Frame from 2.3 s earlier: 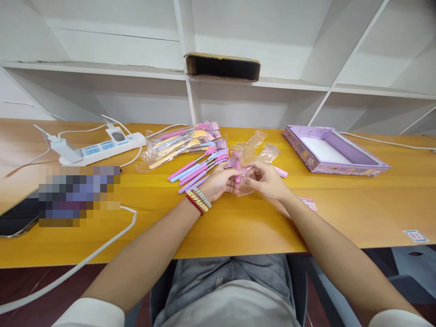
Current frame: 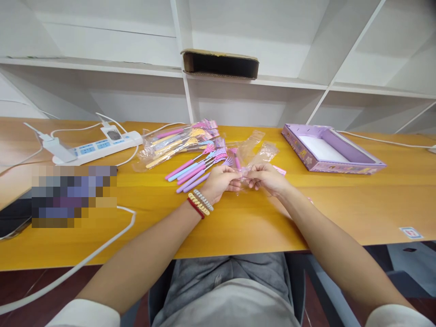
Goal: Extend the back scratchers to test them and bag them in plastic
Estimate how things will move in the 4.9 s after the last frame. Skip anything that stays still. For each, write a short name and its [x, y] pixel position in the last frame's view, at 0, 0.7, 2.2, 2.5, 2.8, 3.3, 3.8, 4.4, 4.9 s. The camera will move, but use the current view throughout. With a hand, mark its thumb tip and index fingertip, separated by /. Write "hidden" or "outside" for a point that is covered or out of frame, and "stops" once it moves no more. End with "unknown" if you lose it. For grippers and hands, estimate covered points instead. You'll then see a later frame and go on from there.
pink back scratcher: [239, 167] [240, 169] [248, 151] [251, 150] [250, 150] [251, 149] [253, 148] [253, 146] [255, 151]
clear plastic bag: [240, 170] [240, 169] [251, 140] [255, 138] [253, 138] [255, 136] [257, 133] [256, 132] [257, 139]
right hand: [243, 176]/[253, 177] [243, 179]/[247, 169] [243, 178]/[246, 182] [247, 180]/[246, 183] [248, 181]/[249, 182] [246, 179]/[246, 182] [248, 181]/[247, 181] [253, 181]/[248, 179] [245, 180]/[243, 179]

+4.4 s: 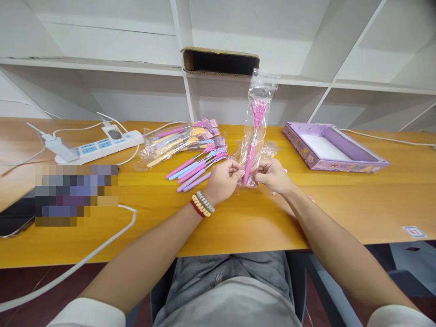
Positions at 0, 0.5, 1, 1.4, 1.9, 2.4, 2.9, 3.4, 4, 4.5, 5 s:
pink back scratcher: [253, 144] [255, 150] [254, 152] [256, 169] [244, 185] [232, 194] [232, 200] [228, 207] [229, 209] [226, 203] [227, 208]
clear plastic bag: [257, 130] [258, 137] [257, 142] [260, 160] [243, 177] [230, 187] [230, 196] [228, 201] [228, 204] [225, 199] [227, 204]
pink label card: hidden hidden hidden hidden hidden hidden [248, 170] [261, 161] [258, 158] [242, 156] [260, 154]
left hand: [244, 172]/[244, 172] [240, 173]/[243, 174] [247, 174]/[245, 172] [244, 188]/[244, 183] [244, 175]/[243, 175] [244, 174]/[234, 175] [246, 177]/[241, 175] [245, 183]/[237, 186] [251, 188]/[243, 190] [244, 179]/[241, 180] [248, 186]/[239, 187]
right hand: [254, 179]/[249, 177] [245, 178]/[243, 178] [247, 178]/[245, 177] [254, 157]/[257, 166] [243, 178]/[245, 181] [242, 176]/[245, 181] [251, 172]/[253, 168] [257, 163]/[262, 165] [257, 160]/[255, 163] [250, 168]/[244, 171] [257, 157]/[254, 165]

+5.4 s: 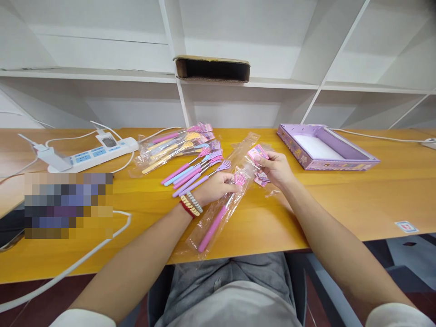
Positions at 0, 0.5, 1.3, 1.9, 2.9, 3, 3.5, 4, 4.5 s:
pink label card: [258, 154] [259, 152] [259, 155] [257, 158] [252, 166] stops

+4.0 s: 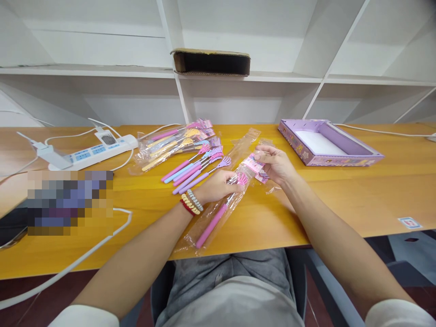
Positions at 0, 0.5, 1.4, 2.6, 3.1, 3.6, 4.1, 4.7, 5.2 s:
pink label card: [253, 163] [251, 161] [252, 164] [250, 165] [255, 158] [250, 160] [251, 160] [253, 155] [250, 153]
left hand: [244, 187]/[235, 189] [243, 185]/[234, 187] [244, 188]/[235, 190] [243, 189]/[231, 190] [243, 188]/[232, 189] [244, 188]/[234, 190] [245, 190]/[246, 191] [246, 190]/[254, 186] [238, 185]/[230, 187]
right hand: [255, 157]/[258, 149] [257, 160]/[254, 157] [252, 160]/[251, 157] [251, 159]/[255, 164] [258, 153]/[262, 155] [258, 158]/[260, 158] [258, 158]/[258, 158] [258, 152]/[262, 155] [256, 150]/[261, 155]

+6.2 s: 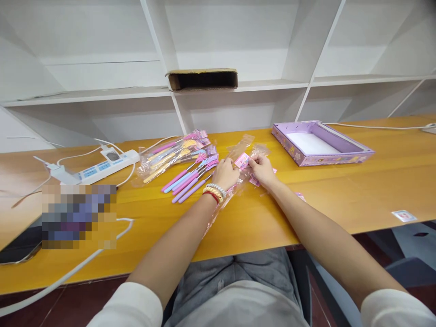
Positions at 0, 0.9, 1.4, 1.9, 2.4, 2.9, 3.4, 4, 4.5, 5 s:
pink label card: [242, 161] [239, 163] [240, 163] [239, 164] [239, 165] [238, 166] [239, 166] [238, 168] [239, 170] [239, 172]
right hand: [245, 159]/[250, 162] [245, 161]/[246, 163] [244, 160]/[247, 163] [245, 162]/[248, 165] [243, 171]/[247, 171] [243, 168]/[244, 168] [245, 172]/[240, 164] [242, 170]/[244, 163] [242, 166]/[244, 167] [242, 169]/[241, 169]

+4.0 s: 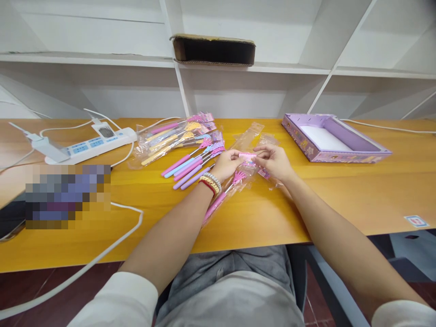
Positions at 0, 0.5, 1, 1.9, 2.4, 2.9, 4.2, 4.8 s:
pink label card: [247, 157] [248, 159] [247, 161] [248, 164] [249, 165] [249, 163] [250, 165] [247, 167]
left hand: [246, 158]/[246, 158] [246, 157]/[246, 157] [246, 155]/[245, 158] [248, 156]/[248, 158] [247, 159]/[246, 155] [243, 161]/[247, 150] [246, 169]/[252, 160] [241, 159]/[245, 152]
right hand: [252, 159]/[253, 152] [252, 155]/[254, 157] [251, 159]/[250, 158] [253, 159]/[252, 162] [254, 158]/[254, 161] [253, 154]/[254, 160] [254, 154]/[255, 159] [252, 165]/[248, 168]

